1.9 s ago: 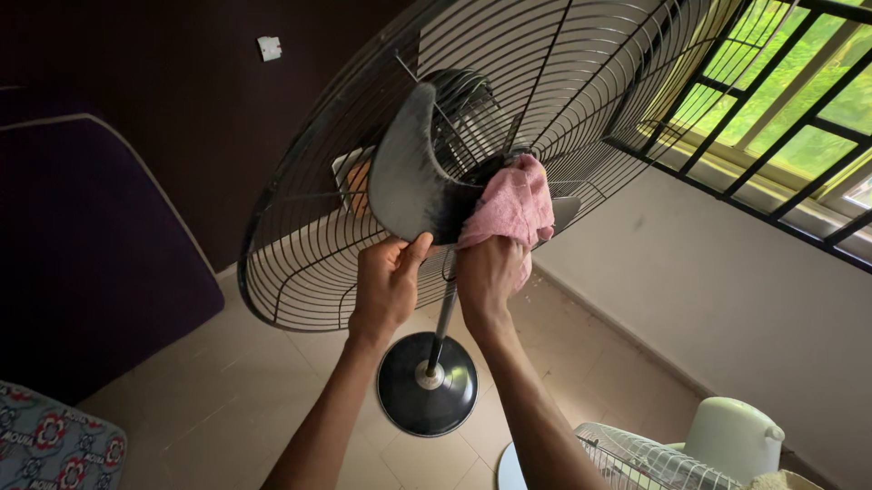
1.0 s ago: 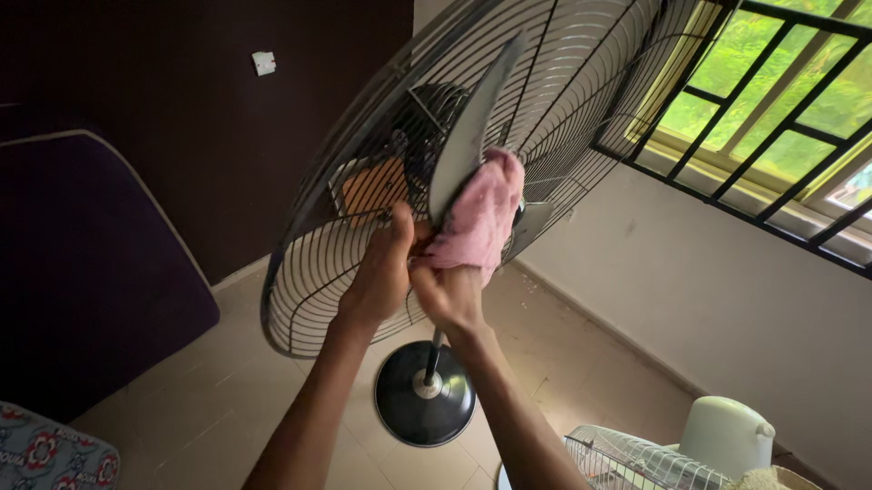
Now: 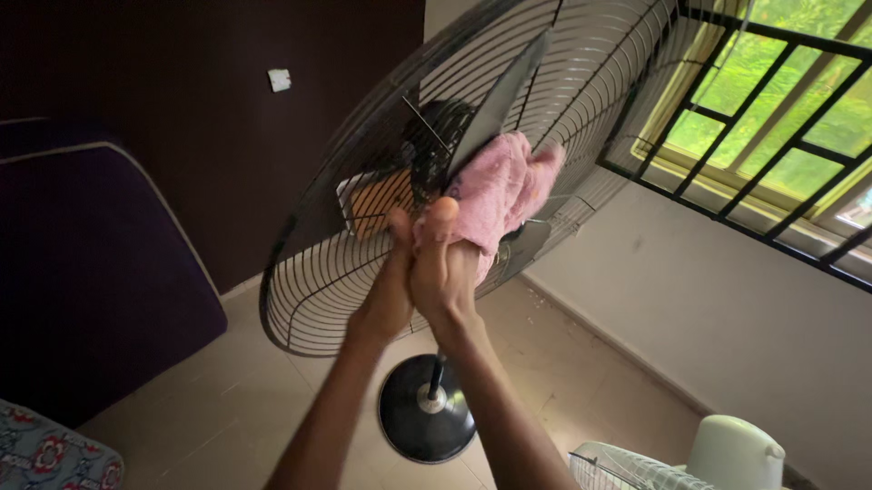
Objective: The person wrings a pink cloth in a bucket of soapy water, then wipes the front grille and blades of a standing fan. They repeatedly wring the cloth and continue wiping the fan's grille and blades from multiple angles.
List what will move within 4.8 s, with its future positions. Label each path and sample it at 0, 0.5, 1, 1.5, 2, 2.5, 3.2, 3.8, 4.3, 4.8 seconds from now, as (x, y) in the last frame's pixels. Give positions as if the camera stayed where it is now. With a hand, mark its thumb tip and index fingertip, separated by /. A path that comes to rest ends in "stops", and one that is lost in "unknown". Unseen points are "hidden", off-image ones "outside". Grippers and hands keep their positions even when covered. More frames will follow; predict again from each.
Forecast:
pink cloth: (499, 193) (491, 201) (514, 160) (539, 61) (536, 228) (522, 307) (456, 340) (461, 355) (431, 368) (495, 259)
black standing fan: (474, 170) (475, 163) (468, 175) (464, 173) (472, 186) stops
left hand: (406, 215)/(454, 202) (375, 203)/(413, 216) (390, 220)/(434, 218) (397, 226)/(430, 221) (388, 231)/(432, 215) (479, 392)/(493, 391) (431, 329)/(443, 305) (454, 339)/(466, 321) (515, 378)/(482, 362) (419, 268)/(400, 235)
right hand: (446, 212)/(421, 223) (432, 191)/(399, 229) (503, 112)/(459, 127) (688, 33)/(571, 37) (631, 225)/(563, 195) (616, 302)/(529, 241) (527, 356)/(491, 343) (511, 355)/(467, 347) (489, 334)/(444, 327) (533, 243)/(486, 246)

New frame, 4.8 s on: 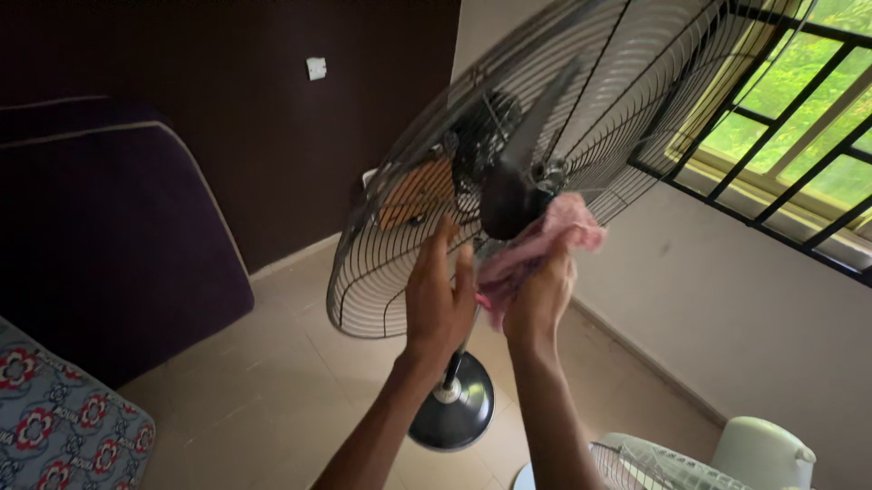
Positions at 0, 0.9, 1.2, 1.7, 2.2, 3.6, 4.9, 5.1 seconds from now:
pink cloth: (538, 245) (553, 221) (575, 199) (558, 201) (577, 138) (562, 80) (532, 183) (539, 192)
black standing fan: (515, 174) (519, 169) (517, 169) (526, 167) (523, 164) stops
left hand: (468, 248)/(448, 214) (500, 207)/(495, 226) (496, 210)/(486, 240) (513, 201)/(498, 232) (489, 188)/(483, 248) (487, 212)/(487, 247) (451, 188)/(461, 226) (445, 189)/(462, 222)
right hand: (580, 230)/(529, 232) (522, 217)/(542, 198) (562, 194)/(575, 188) (552, 211)/(524, 186) (558, 142)/(541, 140) (666, 21)/(569, 30) (528, 196)/(525, 177) (530, 212)/(533, 195)

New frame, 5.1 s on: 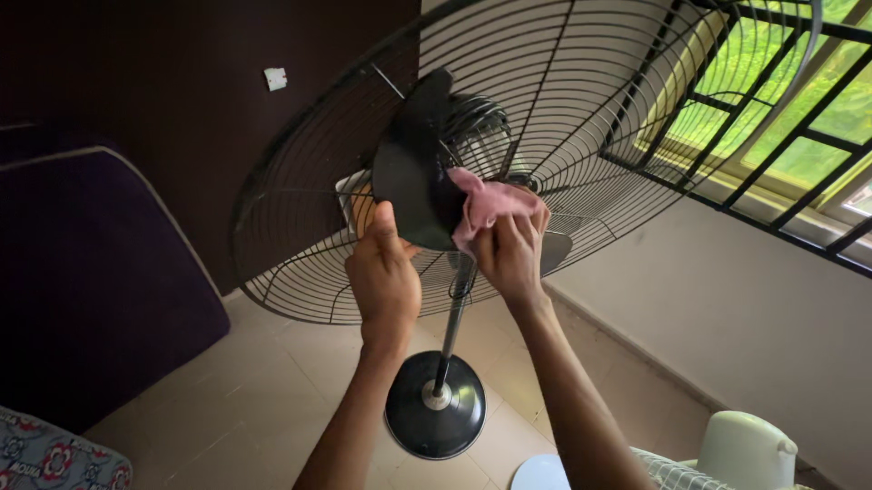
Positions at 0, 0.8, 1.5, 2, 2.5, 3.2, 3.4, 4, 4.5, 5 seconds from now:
pink cloth: (490, 204) (514, 210) (492, 164) (473, 205) (496, 227) (505, 217) (507, 221) (492, 217) (505, 200) (494, 195)
left hand: (386, 210)/(414, 242) (408, 204)/(423, 229) (420, 207)/(442, 220) (402, 197)/(415, 234) (403, 188)/(413, 209) (400, 191)/(418, 237) (414, 188)/(426, 224) (451, 181)/(443, 242) (461, 177)/(433, 154) (450, 161)/(477, 171)
right hand: (483, 225)/(485, 207) (510, 206)/(514, 208) (481, 188)/(476, 166) (461, 213)/(467, 189) (497, 231)/(514, 208) (467, 254)/(517, 213) (480, 251)/(520, 214) (497, 203)/(495, 161) (508, 166)/(489, 162) (515, 151)/(519, 139)

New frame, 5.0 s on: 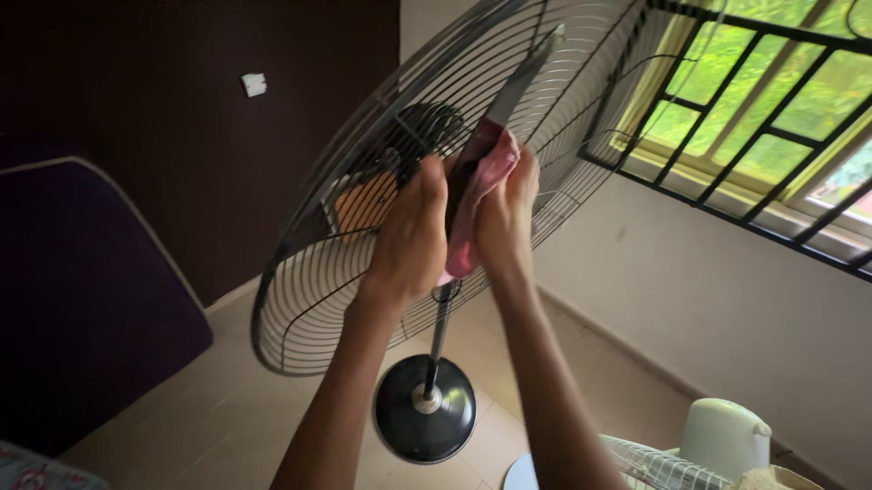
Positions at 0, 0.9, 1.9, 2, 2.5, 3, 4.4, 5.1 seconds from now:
pink cloth: (481, 197) (492, 168) (496, 99) (498, 92) (500, 98) (472, 116) (439, 214) (444, 250)
black standing fan: (463, 177) (469, 175) (462, 170) (463, 174) (452, 176) (456, 171) (448, 168) (446, 169)
left hand: (438, 166)/(464, 175) (458, 178)/(465, 180) (452, 114)/(495, 72) (464, 114)/(497, 63) (479, 142)/(469, 87) (432, 170)/(431, 128) (431, 215)/(428, 193) (428, 237)/(438, 235)
right hand: (501, 154)/(504, 141) (493, 168)/(490, 139) (545, 23)/(557, 13) (550, 18)/(551, 19) outside/(541, 2) (538, 56)/(477, 68) (439, 133)/(458, 108) (429, 138)/(462, 90)

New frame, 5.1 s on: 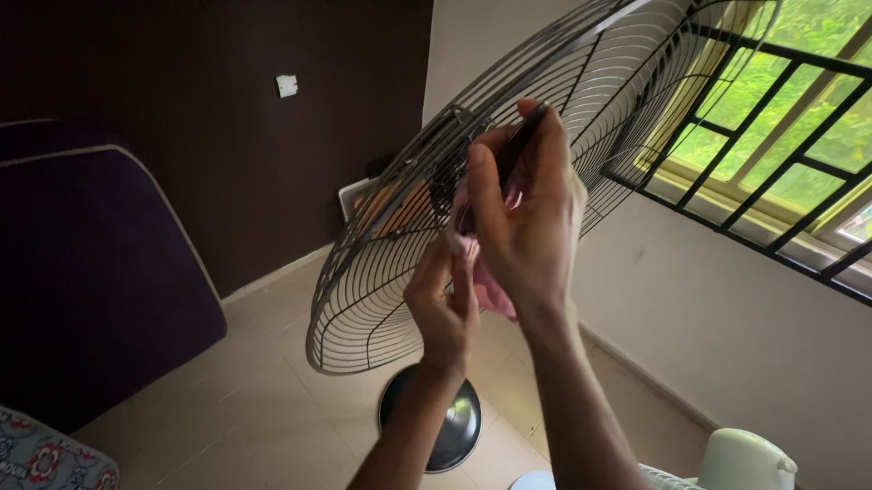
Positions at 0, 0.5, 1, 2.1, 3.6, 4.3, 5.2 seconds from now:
pink cloth: (481, 259) (465, 264) (482, 266) (473, 243) (497, 276) (514, 164) (533, 231)
black standing fan: (493, 180) (489, 175) (494, 181) (507, 186) (515, 183) (526, 178) (518, 171)
left hand: (467, 246)/(475, 244) (474, 261)/(470, 240) (479, 248)/(480, 247) (512, 248)/(498, 219) (513, 241)/(515, 183) (489, 185)/(513, 120) (442, 230)/(472, 262)
right hand: (485, 149)/(520, 104) (491, 178)/(496, 137) (518, 204)/(512, 179) (480, 163)/(551, 112) (512, 130)/(550, 121) (538, 163)/(579, 106) (438, 209)/(547, 129)

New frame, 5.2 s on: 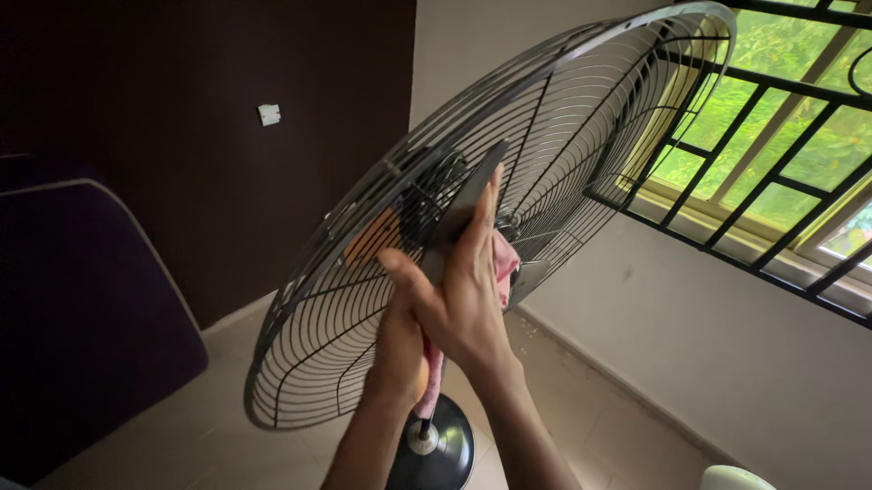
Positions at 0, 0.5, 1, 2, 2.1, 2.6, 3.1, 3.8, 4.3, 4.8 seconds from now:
pink cloth: (497, 272) (488, 215) (530, 147) (497, 177) (493, 180) (473, 206) (411, 269) (510, 244) (493, 298) (484, 317)
black standing fan: (474, 215) (471, 221) (476, 225) (477, 230) (477, 230) (475, 230) (473, 224) (465, 226) (462, 234) (462, 239)
left hand: (405, 273)/(436, 305) (466, 224)/(475, 151) (521, 154)/(526, 75) (484, 100)/(519, 105) (480, 100)/(510, 107) (416, 176)/(456, 167) (465, 274)/(434, 246) (443, 290)/(450, 264) (445, 283)/(458, 259) (448, 303)/(490, 302)
right hand: (386, 261)/(498, 176) (446, 228)/(499, 158) (435, 249)/(448, 200) (404, 276)/(465, 187) (403, 279)/(460, 192) (432, 248)/(475, 194) (439, 240)/(485, 192) (415, 237)/(468, 192) (435, 284)/(450, 236) (476, 319)/(493, 295)

